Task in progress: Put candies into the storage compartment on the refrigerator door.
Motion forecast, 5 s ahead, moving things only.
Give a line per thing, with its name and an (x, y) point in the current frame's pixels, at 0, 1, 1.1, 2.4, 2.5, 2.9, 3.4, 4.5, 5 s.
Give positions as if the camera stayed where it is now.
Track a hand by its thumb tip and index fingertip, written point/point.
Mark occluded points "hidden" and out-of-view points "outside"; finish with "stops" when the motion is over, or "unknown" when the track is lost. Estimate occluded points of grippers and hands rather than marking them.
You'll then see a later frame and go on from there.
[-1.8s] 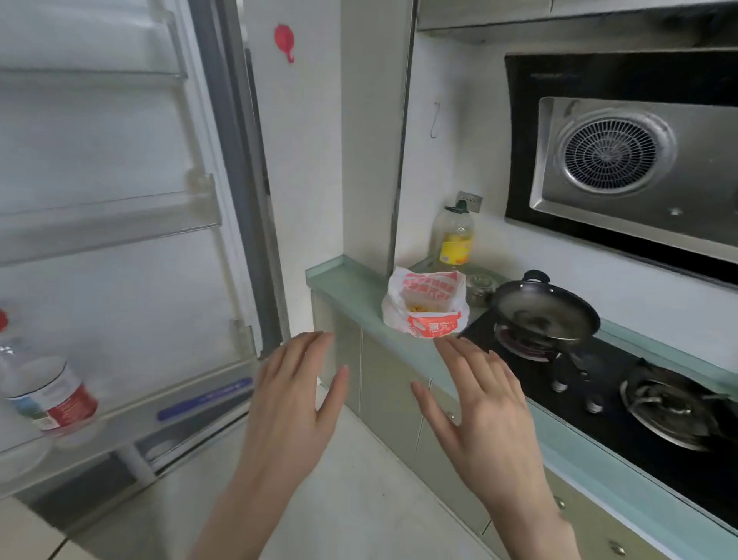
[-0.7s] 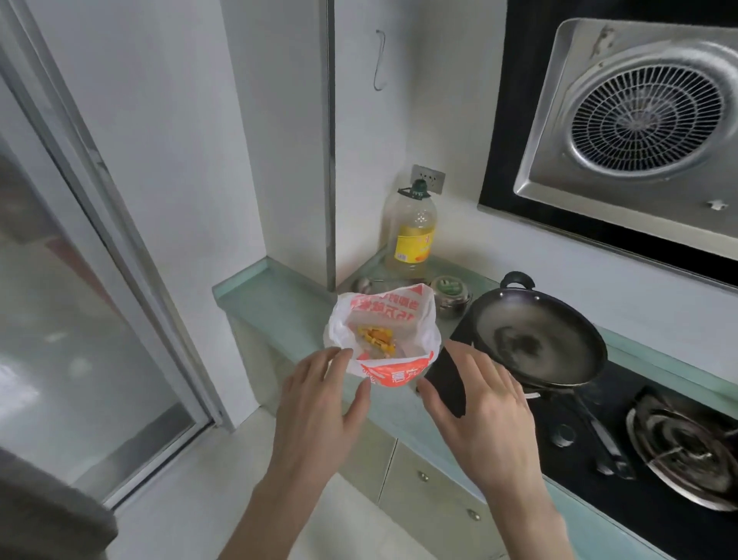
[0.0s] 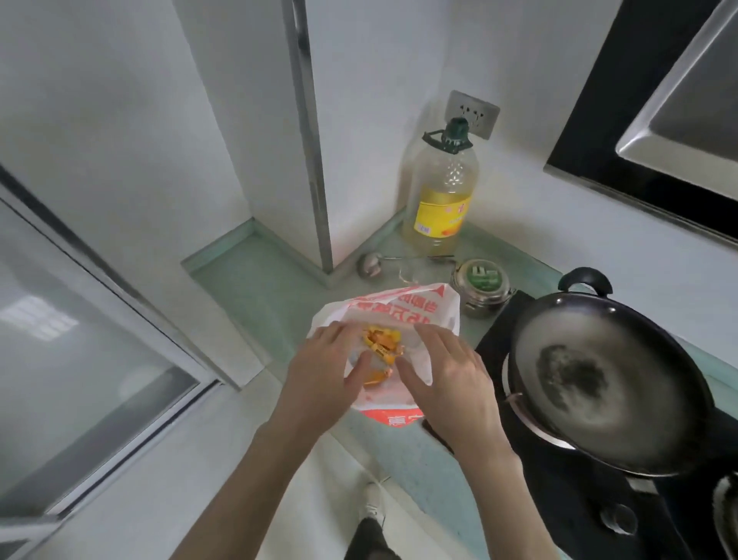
bunch of gold, yellow and blue wrapped candies: (374, 358) (372, 357) (374, 357) (354, 369) (355, 373) (362, 359) (344, 355) (326, 352) (336, 353)
bunch of gold and yellow wrapped candies: (384, 339) (388, 340) (389, 340) (380, 339) (381, 339) (384, 335) (368, 333) (353, 377) (383, 357)
left hand: (365, 350)/(362, 331) (360, 373)/(360, 341) (359, 372)/(362, 348) (365, 364)/(361, 360) (365, 369)/(361, 363) (370, 347)/(364, 341) (349, 349)/(349, 351) (335, 356)/(331, 352) (345, 355)/(343, 351)
right hand: (399, 361)/(416, 331) (395, 350)/(400, 335) (396, 347)/(402, 333) (388, 349)/(386, 353) (389, 352)/(388, 360) (372, 359)/(374, 372) (384, 345)/(377, 326) (356, 374)/(357, 377) (375, 356)/(390, 369)

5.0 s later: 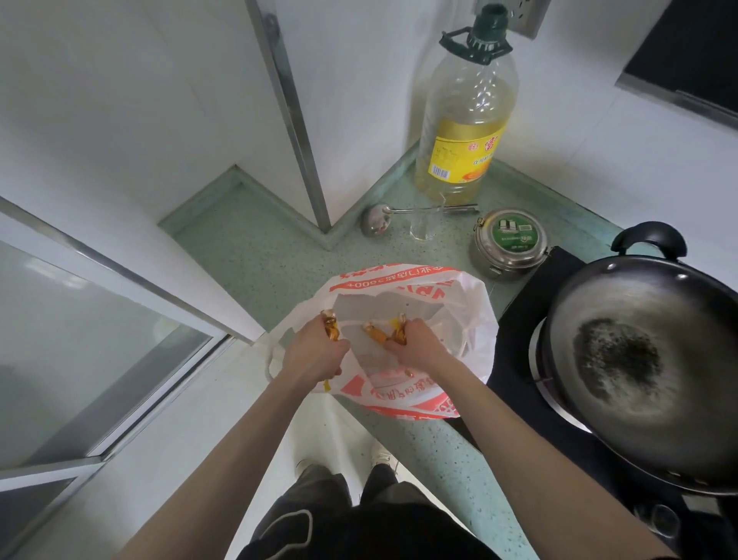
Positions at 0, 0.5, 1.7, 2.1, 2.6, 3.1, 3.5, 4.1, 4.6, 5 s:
bunch of gold, yellow and blue wrapped candies: (331, 339) (341, 348) outside outside hidden hidden hidden hidden hidden hidden
bunch of gold and yellow wrapped candies: (390, 333) (414, 339) (374, 523) outside hidden hidden hidden hidden hidden hidden
left hand: (342, 340)/(341, 335) (360, 332)/(362, 338) (267, 552)/(270, 544) outside unknown
right hand: (380, 335)/(398, 350) (392, 328)/(389, 312) (353, 479)/(338, 513) outside unknown

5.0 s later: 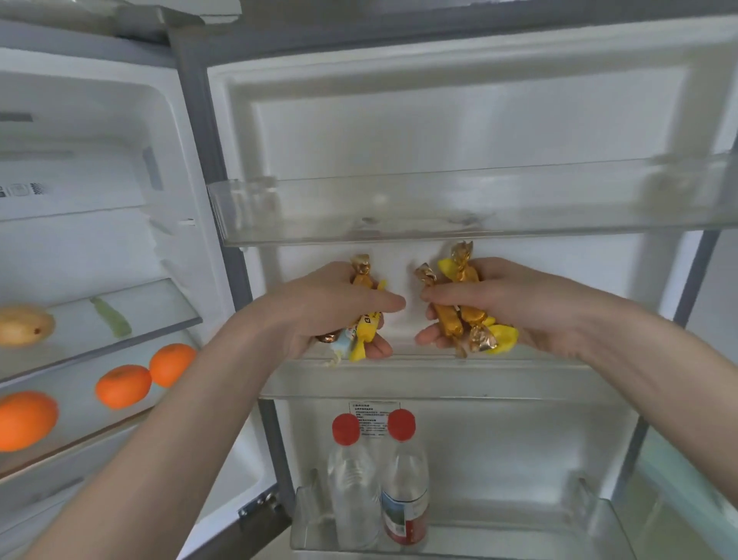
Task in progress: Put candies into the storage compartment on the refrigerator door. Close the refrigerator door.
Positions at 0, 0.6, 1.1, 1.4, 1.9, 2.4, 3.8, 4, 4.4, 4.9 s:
bunch of gold, yellow and blue wrapped candies: (360, 316) (386, 329) (388, 341) (370, 362) stops
bunch of gold and yellow wrapped candies: (464, 304) (458, 330) (473, 333) (459, 361) (450, 359) stops
refrigerator door with clear shelves: (461, 323) (461, 323) (461, 323) (461, 323) (461, 323) (461, 323) (461, 323) (461, 323) (461, 323) (486, 323)
left hand: (404, 307)/(388, 311) (421, 316)/(391, 283) (411, 322)/(385, 302) (384, 323)/(362, 317) (358, 302)/(339, 313) (356, 397)/(336, 356) outside outside/(658, 540) outside/(696, 400) outside
right hand: (426, 297)/(427, 306) (422, 323)/(444, 324) (440, 309)/(470, 316) (436, 323)/(461, 316) (444, 305)/(464, 319) (457, 402)/(458, 338) outside/(722, 529) outside outside/(680, 320) outside/(692, 353)

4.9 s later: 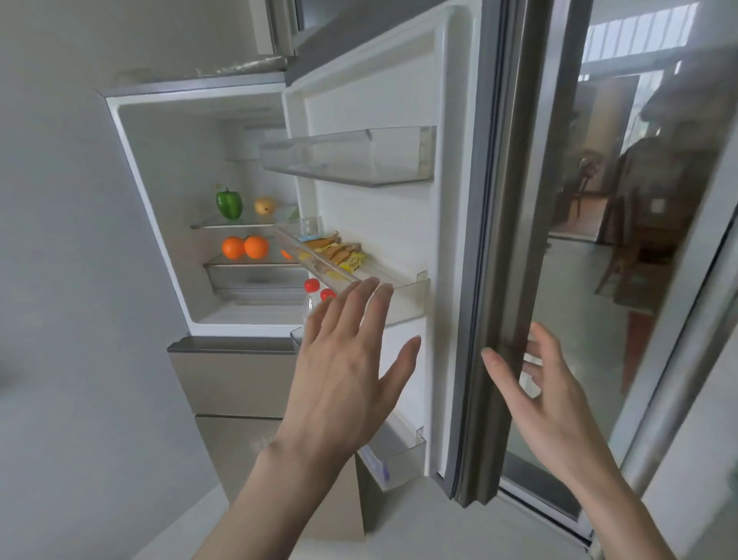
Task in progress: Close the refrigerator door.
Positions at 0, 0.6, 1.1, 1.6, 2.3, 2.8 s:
refrigerator door with clear shelves: (381, 242) (303, 244) (197, 227) (194, 189) (211, 180) (237, 187)
left hand: (408, 336)/(384, 294) (206, 407)/(192, 349) (91, 437)/(61, 369) (76, 370)/(2, 320) (118, 305)/(61, 266) (138, 286)/(118, 256)
right hand: (492, 354)/(522, 318) (280, 433)/(311, 387) (131, 410)/(152, 359) (120, 339)/(136, 286) (165, 301)/(168, 261) (176, 283)/(185, 252)

